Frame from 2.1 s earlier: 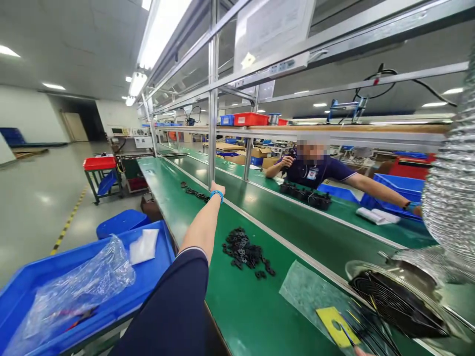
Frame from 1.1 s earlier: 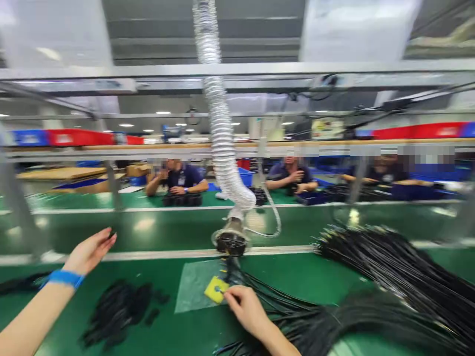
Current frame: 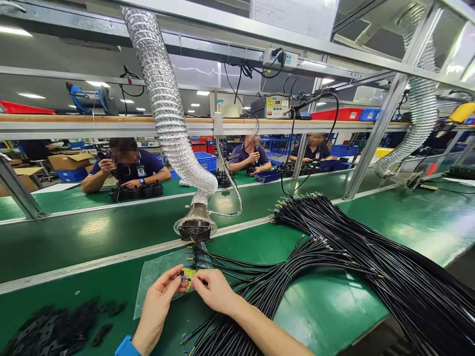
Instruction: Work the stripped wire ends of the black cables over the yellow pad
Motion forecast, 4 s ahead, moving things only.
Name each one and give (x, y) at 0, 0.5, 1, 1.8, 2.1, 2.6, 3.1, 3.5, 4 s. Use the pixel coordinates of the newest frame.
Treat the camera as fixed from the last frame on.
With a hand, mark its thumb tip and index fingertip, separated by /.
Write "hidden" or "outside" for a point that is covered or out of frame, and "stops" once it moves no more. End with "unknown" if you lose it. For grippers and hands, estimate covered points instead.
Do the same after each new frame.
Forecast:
black cable with stripped wire ends: (249, 282) (249, 280) (250, 279) (248, 282) (248, 280) (240, 284) (228, 282) (231, 289) (241, 290)
small black plastic clip: (182, 274) (179, 274) (185, 277) (186, 280) (184, 281) (188, 286) (189, 282) (192, 288) (190, 279)
left hand: (184, 274)/(184, 265) (183, 277)/(181, 269) (181, 284)/(185, 274) (185, 282)/(184, 271) (185, 284)/(185, 270) (188, 289)/(191, 267) (190, 285)/(186, 264) (191, 292)/(192, 269) (105, 227)/(100, 236)
right hand: (193, 279)/(196, 292) (193, 280)/(194, 292) (191, 283)/(192, 287) (191, 284)/(192, 289) (191, 284)/(193, 294) (189, 284)/(193, 299) (186, 288)/(193, 287) (186, 290)/(195, 297) (188, 278)/(188, 282)

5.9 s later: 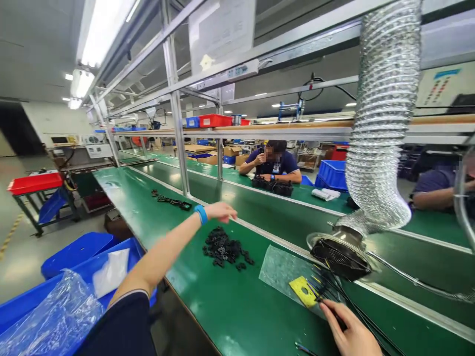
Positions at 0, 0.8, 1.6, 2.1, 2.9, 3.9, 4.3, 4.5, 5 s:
black cable with stripped wire ends: (356, 334) outside outside outside hidden hidden hidden hidden hidden
small black plastic clip: (319, 300) (326, 299) (329, 304) (344, 316) hidden hidden hidden hidden hidden
small black plastic clip: hidden hidden hidden hidden (262, 256) (308, 292) (304, 286) (303, 278) (301, 286)
left hand: (238, 214)/(234, 218) (335, 305)/(327, 296) (337, 314)/(331, 308) (268, 255)/(265, 257) (266, 259)/(267, 261) (312, 289)/(312, 295) (310, 285)/(308, 289) (306, 278)/(307, 282) (306, 285)/(306, 284)
right hand: (324, 308)/(321, 307) (331, 304)/(323, 305) (332, 305)/(327, 322) (347, 319)/(343, 313) (328, 318)/(321, 322) (329, 307)/(318, 303) (329, 306)/(320, 304) (325, 311)/(317, 310) (322, 310)/(314, 314)

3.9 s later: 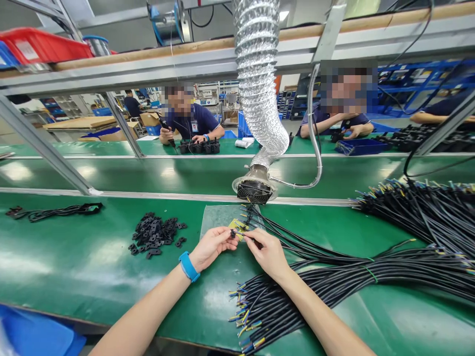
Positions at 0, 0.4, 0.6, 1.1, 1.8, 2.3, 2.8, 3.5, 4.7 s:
small black plastic clip: (232, 233) (230, 230) (229, 223) (229, 230) (239, 223) (238, 224) (238, 225) (243, 229) (244, 233)
left hand: (234, 230)/(236, 233) (233, 227)/(234, 229) (230, 223)/(233, 224) (232, 227)/(233, 226) (240, 221)/(243, 222) (240, 221)/(242, 224) (241, 222)/(243, 224) (245, 232)/(242, 225) (248, 238)/(242, 236)
right hand: (247, 236)/(241, 236) (248, 234)/(244, 235) (248, 237)/(244, 239) (247, 237)/(243, 243) (252, 228)/(246, 228) (252, 229)/(247, 228) (251, 231)/(246, 230) (245, 232)/(244, 231) (245, 238)/(245, 234)

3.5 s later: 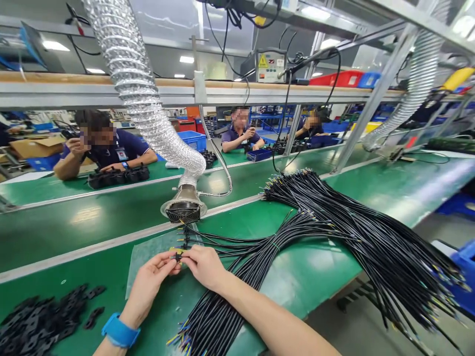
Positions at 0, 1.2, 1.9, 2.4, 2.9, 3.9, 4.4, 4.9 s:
black cable with stripped wire ends: (241, 256) (243, 259) (248, 257) (237, 265) (232, 265) (239, 254) hidden hidden
black cable with stripped wire ends: hidden hidden hidden hidden hidden hidden (243, 273) (239, 264)
small black plastic clip: (177, 257) (178, 261) (181, 265) (184, 267) (180, 264) (189, 243) hidden hidden
left hand: (176, 260)/(177, 252) (180, 265)/(177, 264) (180, 269)/(181, 266) (182, 269)/(184, 265) (179, 267)/(183, 258) (173, 273)/(166, 275) (159, 265)/(159, 269) (159, 266)/(160, 268)
right hand: (180, 259)/(179, 258) (181, 265)/(181, 261) (183, 263)/(181, 271) (183, 262)/(188, 275) (178, 264)/(185, 271) (192, 245)/(192, 242) (195, 301)/(196, 306) (185, 259)/(183, 262)

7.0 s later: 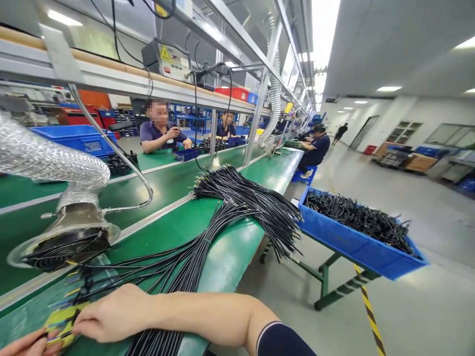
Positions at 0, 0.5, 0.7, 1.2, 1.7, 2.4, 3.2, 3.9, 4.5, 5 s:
small black plastic clip: hidden hidden hidden (51, 328) (45, 336) (36, 341) (33, 341) (34, 341) (50, 336) (57, 334)
right hand: (65, 340)/(71, 328) (64, 344)/(70, 331) (66, 342)/(70, 331) (76, 324)/(74, 331) (73, 326)/(77, 334) (73, 322)/(73, 326) (70, 322)/(76, 336) (73, 321)/(77, 337) (73, 324)/(74, 336) (66, 331)/(78, 336)

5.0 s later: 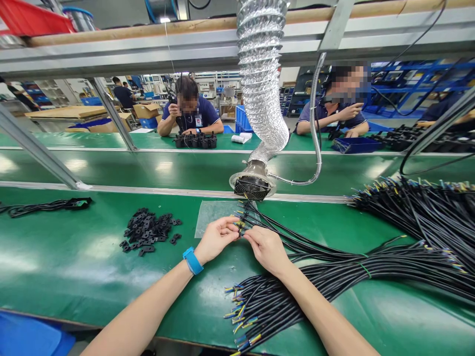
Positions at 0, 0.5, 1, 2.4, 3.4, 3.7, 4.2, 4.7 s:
black cable with stripped wire ends: (306, 259) (304, 260) (304, 262) (280, 245) hidden hidden hidden hidden
left hand: (241, 234)/(240, 221) (238, 231)/(240, 215) (239, 237)/(244, 217) (241, 238)/(248, 221) (177, 215)/(180, 216) (175, 219)/(179, 220) (178, 219)/(183, 220) (180, 222)/(185, 223)
right hand: (246, 234)/(245, 240) (243, 230)/(243, 240) (244, 233)/(245, 246) (245, 239)/(246, 239) (244, 286)/(244, 278) (247, 284)/(246, 279) (244, 234)/(240, 236) (244, 232)/(237, 232)

